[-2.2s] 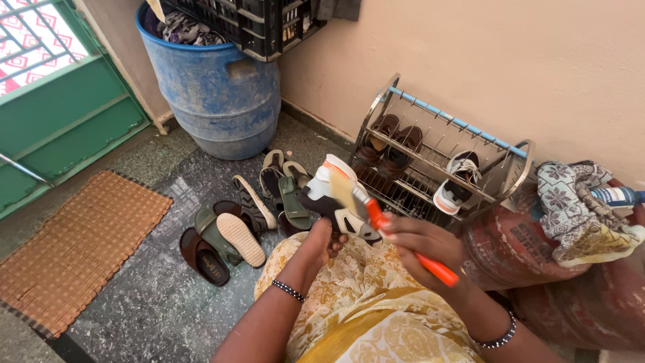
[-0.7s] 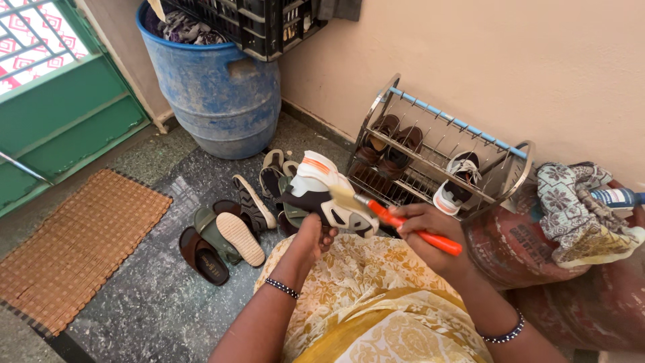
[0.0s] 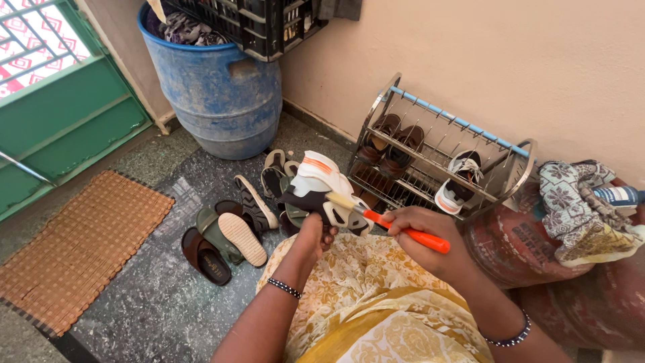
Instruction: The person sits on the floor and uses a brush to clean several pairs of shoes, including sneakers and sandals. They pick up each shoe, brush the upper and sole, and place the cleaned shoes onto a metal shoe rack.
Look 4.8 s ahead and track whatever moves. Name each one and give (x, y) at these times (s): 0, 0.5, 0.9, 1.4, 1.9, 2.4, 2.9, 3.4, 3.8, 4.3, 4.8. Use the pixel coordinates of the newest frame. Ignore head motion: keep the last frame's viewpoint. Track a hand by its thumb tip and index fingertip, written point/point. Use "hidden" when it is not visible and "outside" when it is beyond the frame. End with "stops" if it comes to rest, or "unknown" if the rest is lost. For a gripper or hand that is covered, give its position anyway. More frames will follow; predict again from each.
orange-handled paintbrush: (383, 221) (378, 215) (383, 207) (374, 221) (404, 211) (364, 222) (355, 237) (369, 225) (385, 234) (396, 172) (381, 230)
right hand: (401, 236)/(397, 233) (388, 224)/(381, 218) (411, 228)/(409, 226) (382, 245)/(376, 240) (399, 231)/(397, 225) (381, 246)/(377, 242) (376, 266)/(377, 265) (381, 250)/(379, 249) (384, 240)/(383, 236) (422, 201)/(422, 198) (392, 239)/(388, 235)

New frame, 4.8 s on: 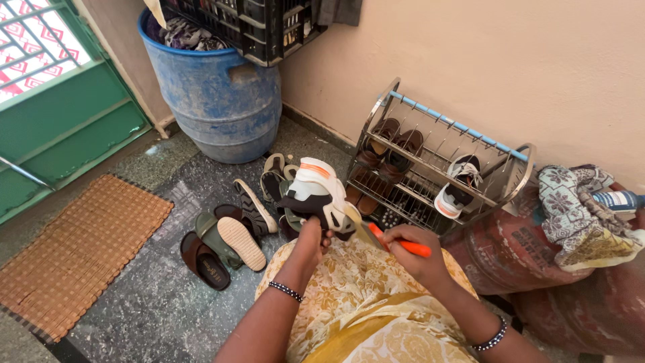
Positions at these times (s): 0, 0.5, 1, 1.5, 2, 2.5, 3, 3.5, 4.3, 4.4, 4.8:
white, black and orange sneaker: (319, 198) (324, 199) (331, 199) (336, 193) (347, 209) (336, 197) (334, 196) (334, 193) (334, 184) stops
orange-handled paintbrush: (381, 235) (377, 210) (375, 212) (379, 223) (388, 210) (388, 278) (410, 199) (424, 205) (415, 207) (406, 212) (423, 205)
left hand: (320, 214)/(329, 221) (322, 212)/(332, 222) (325, 215)/(332, 224) (324, 216)/(325, 221) (327, 215)/(321, 220) (314, 211)/(312, 219) (312, 212)/(312, 214) (315, 212)/(301, 188) (308, 212)/(302, 181) (306, 211)/(302, 181) (313, 210)/(307, 179)
right hand: (393, 245)/(388, 240) (395, 220)/(391, 215) (392, 220)/(387, 217) (392, 228)/(388, 222) (410, 228)/(408, 224) (410, 277)/(406, 275) (414, 244)/(403, 238) (447, 218)/(449, 211) (432, 217)/(431, 214) (433, 223)/(433, 221) (429, 219)/(427, 213)

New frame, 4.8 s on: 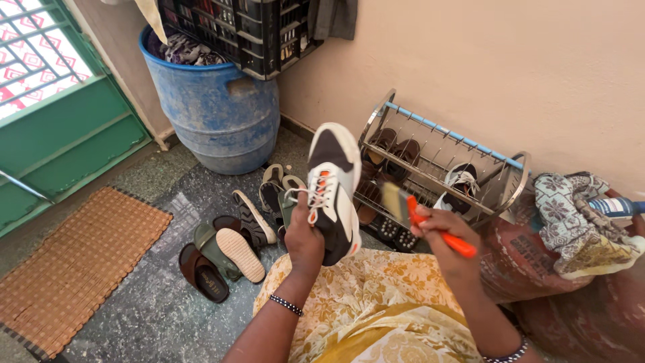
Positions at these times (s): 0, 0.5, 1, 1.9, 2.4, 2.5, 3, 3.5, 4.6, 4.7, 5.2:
white, black and orange sneaker: (334, 194) (346, 201) (351, 202) (344, 201) (357, 199) (359, 196) (361, 198) (367, 215) (348, 244) stops
orange-handled paintbrush: (418, 215) (418, 204) (393, 285) (403, 264) (453, 191) (417, 220) (453, 197) (470, 196) (352, 210) (339, 204) (359, 202)
left hand: (309, 222)/(302, 191) (316, 216)/(311, 188) (318, 217)/(310, 187) (308, 223)/(313, 200) (329, 218)/(336, 201) (341, 219)/(347, 205) (354, 228)/(359, 215) (357, 245)/(374, 228) (371, 266)/(375, 248) stops
right hand: (424, 228)/(422, 223) (417, 231)/(413, 220) (418, 292)/(413, 287) (429, 266)/(422, 262) (460, 218)/(461, 208) (428, 243)/(427, 233) (458, 224)/(459, 212) (457, 215)/(456, 206) (350, 209)/(349, 200) (347, 196)/(350, 188) (358, 194)/(366, 183)

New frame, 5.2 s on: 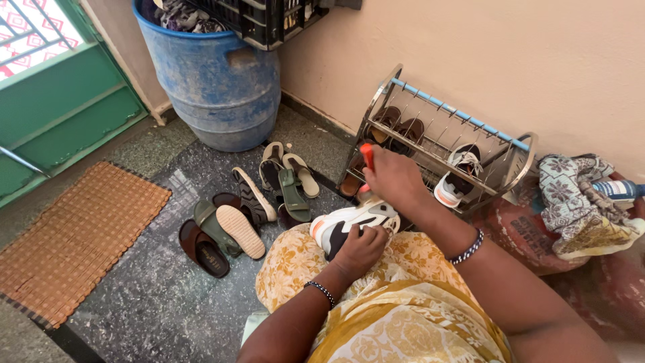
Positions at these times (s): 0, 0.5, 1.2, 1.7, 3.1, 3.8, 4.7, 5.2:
white, black and orange sneaker: (357, 221) (365, 219) (368, 214) (358, 199) (357, 193) (363, 194) (343, 180) (337, 179)
orange-handled paintbrush: (367, 179) (383, 183) (422, 143) (417, 170) (391, 169) (426, 154) (397, 189) (382, 196)
left hand: (377, 245)/(382, 229) (375, 244)/(382, 227) (371, 242)/(382, 222) (356, 217)/(370, 203) (340, 212)/(345, 188) (345, 214)/(350, 189) (309, 198)/(315, 178) (304, 195)/(312, 176)
right hand: (366, 171)/(375, 160) (381, 168)/(393, 161) (423, 149)/(432, 139) (427, 160)/(433, 159) (402, 172)/(407, 167) (421, 177)/(418, 171) (419, 213)/(412, 211) (409, 226)/(403, 226)

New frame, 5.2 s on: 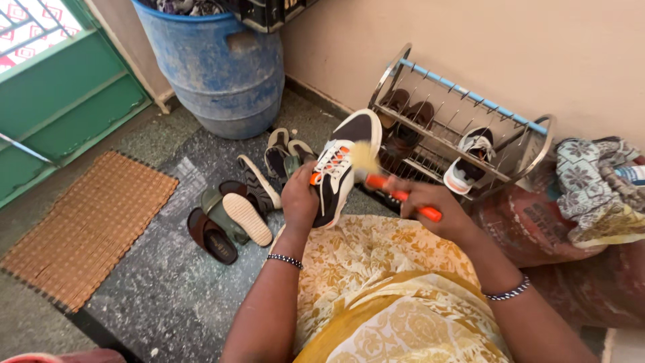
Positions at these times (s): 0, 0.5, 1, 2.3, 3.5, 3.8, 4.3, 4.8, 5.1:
white, black and orange sneaker: (341, 166) (337, 163) (327, 159) (314, 163) (328, 179) (344, 188) (403, 196) (427, 179) (427, 164)
orange-handled paintbrush: (386, 185) (420, 136) (355, 239) (402, 164) (430, 210) (419, 226) (466, 225) (473, 215) (465, 205)
left hand: (306, 183)/(315, 163) (302, 184)/(310, 162) (296, 181)/(301, 161) (285, 182)/(288, 164) (310, 178)/(305, 165) (329, 184)/(326, 171) (338, 187)/(336, 178) (329, 190)/(329, 180) (326, 190)/(325, 181)
right hand: (414, 216)/(408, 216) (437, 171)/(429, 168) (379, 257)/(379, 260) (429, 174)/(434, 170) (384, 220)/(369, 197) (357, 233)/(361, 212) (411, 217)/(409, 206) (428, 200)/(432, 194) (425, 190)/(427, 184)

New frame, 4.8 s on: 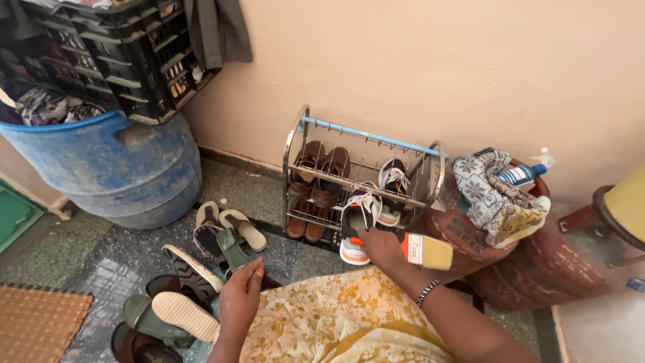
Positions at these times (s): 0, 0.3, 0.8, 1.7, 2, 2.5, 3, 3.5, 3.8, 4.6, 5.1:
white, black and orange sneaker: (358, 224) (354, 208) (359, 191) (367, 184) stops
orange-handled paintbrush: (406, 249) (398, 239) (394, 235) (393, 245) (375, 222) (282, 266) (281, 251) (287, 261) (291, 257) (280, 270) (282, 267)
left hand: (259, 273)/(258, 260) (256, 273)/(254, 261) (247, 280)/(244, 274) (248, 287)/(247, 274) (250, 283)/(247, 272) (271, 267)/(280, 275) (274, 256)/(282, 256) (257, 252)/(260, 251) (241, 254)/(245, 251) (244, 255)/(247, 252) (236, 253)/(240, 253)
right hand: (363, 245)/(365, 238) (360, 234)/(359, 228) (366, 214)/(364, 211) (365, 230)/(358, 208) (342, 224)/(333, 212) (286, 323)/(275, 317) (304, 276)/(302, 264) (307, 285)/(302, 274) (309, 282)/(305, 273) (305, 290)/(302, 280) (306, 286)/(302, 276)

